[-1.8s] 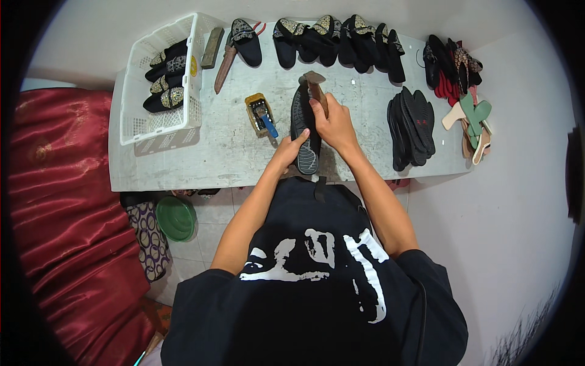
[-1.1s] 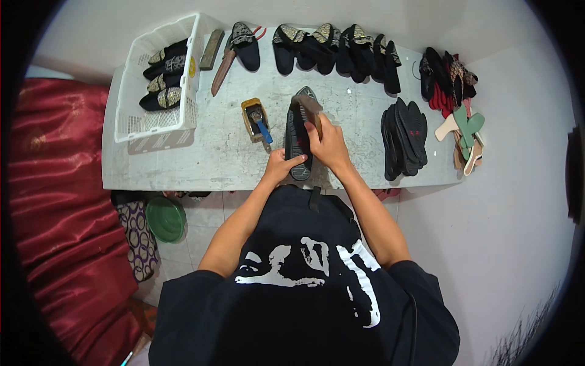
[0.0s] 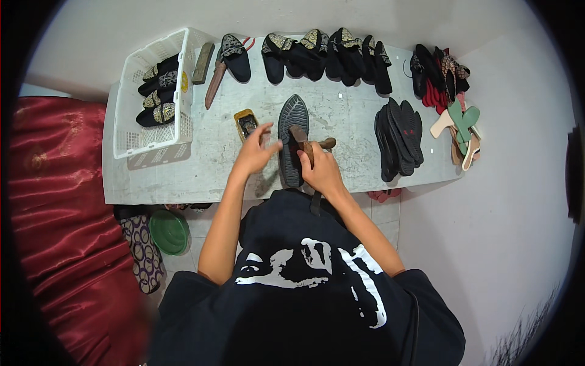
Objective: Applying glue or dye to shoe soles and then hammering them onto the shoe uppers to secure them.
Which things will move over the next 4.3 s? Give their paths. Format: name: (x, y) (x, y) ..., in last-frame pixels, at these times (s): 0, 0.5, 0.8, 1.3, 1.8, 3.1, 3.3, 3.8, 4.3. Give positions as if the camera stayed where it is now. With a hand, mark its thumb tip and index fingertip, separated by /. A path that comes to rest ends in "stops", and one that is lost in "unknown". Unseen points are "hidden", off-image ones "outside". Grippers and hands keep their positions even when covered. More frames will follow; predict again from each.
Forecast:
wooden-handled hammer: (305, 148) (308, 146) (316, 129) (319, 149) (313, 163) (320, 131) (314, 125) (316, 115) (319, 132)
left hand: (285, 142)/(273, 125) (301, 99)/(303, 109) (300, 99)/(297, 108) (304, 98)/(294, 105) (306, 97)/(294, 106) (304, 96)/(294, 104) (298, 93)/(292, 101) (290, 91)/(291, 103) (292, 91)/(291, 105)
right hand: (300, 154)/(309, 154) (307, 152)/(315, 150) (311, 138)/(318, 140) (312, 155)/(318, 157) (315, 172)/(321, 173) (314, 140)/(321, 144) (309, 134)/(316, 138) (309, 121)/(315, 128) (312, 140)/(317, 144)

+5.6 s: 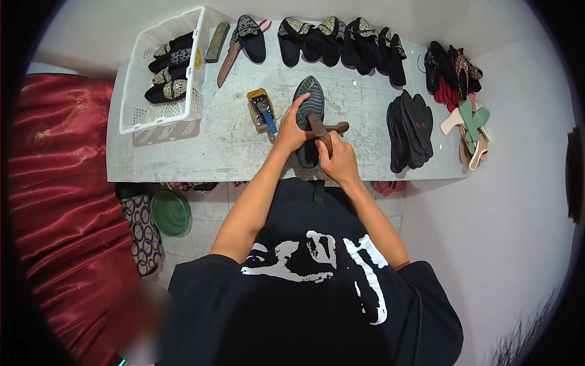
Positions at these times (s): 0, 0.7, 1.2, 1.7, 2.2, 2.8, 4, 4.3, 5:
wooden-handled hammer: (323, 135) (317, 133) (324, 117) (314, 120) (321, 104) (324, 93) (319, 109) (329, 116) (323, 115)
left hand: (321, 132)/(308, 95) (318, 132)/(307, 96) (321, 131)/(299, 92) (302, 115)/(300, 130) (305, 114)/(304, 134) (304, 114)/(304, 133) (302, 115)/(303, 136) (301, 115)/(301, 139) (310, 140)/(310, 142)
right hand: (317, 145)/(324, 140) (312, 142)/(319, 138) (321, 125)/(331, 128) (312, 128)/(324, 127) (315, 112)/(324, 114) (317, 103)/(327, 108) (317, 117)/(325, 121) (320, 126)/(328, 129) (320, 125)/(329, 129)

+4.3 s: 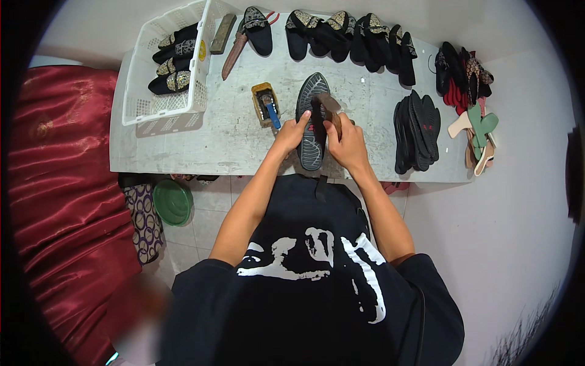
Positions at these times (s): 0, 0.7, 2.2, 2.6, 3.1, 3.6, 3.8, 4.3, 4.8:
black shoe with ribbed sole: (312, 122) (312, 115) (317, 88) stops
wooden-handled hammer: (334, 114) (328, 113) (328, 126) (331, 129) (333, 124) (337, 132) (333, 139) (328, 141) (328, 132)
left hand: (306, 111)/(305, 135) (314, 137)/(314, 138) (317, 126)/(306, 113) (320, 127)/(306, 115) (322, 82)/(311, 82) (324, 81)/(311, 81) (323, 81)/(311, 82) (323, 81)/(312, 81) (318, 79)/(311, 85)
right hand: (325, 124)/(333, 127) (324, 123)/(333, 127) (323, 136)/(333, 136) (327, 138)/(334, 136) (326, 135)/(333, 136) (329, 140)/(335, 142) (326, 149)/(333, 151) (325, 151)/(334, 153) (324, 141)/(333, 145)

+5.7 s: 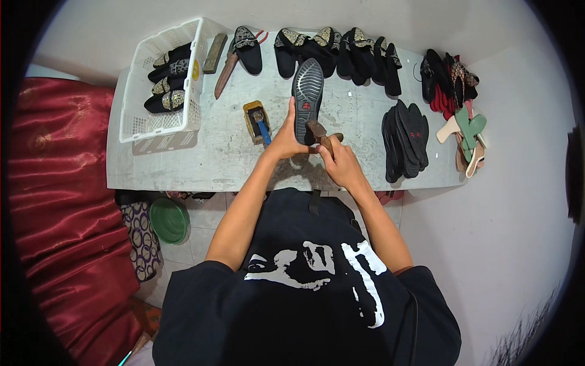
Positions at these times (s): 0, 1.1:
wooden-handled hammer: (323, 139) (312, 128)
left hand: (319, 149)/(290, 96) (312, 135)/(288, 103)
right hand: (320, 147)/(327, 148) (309, 137)/(320, 138)

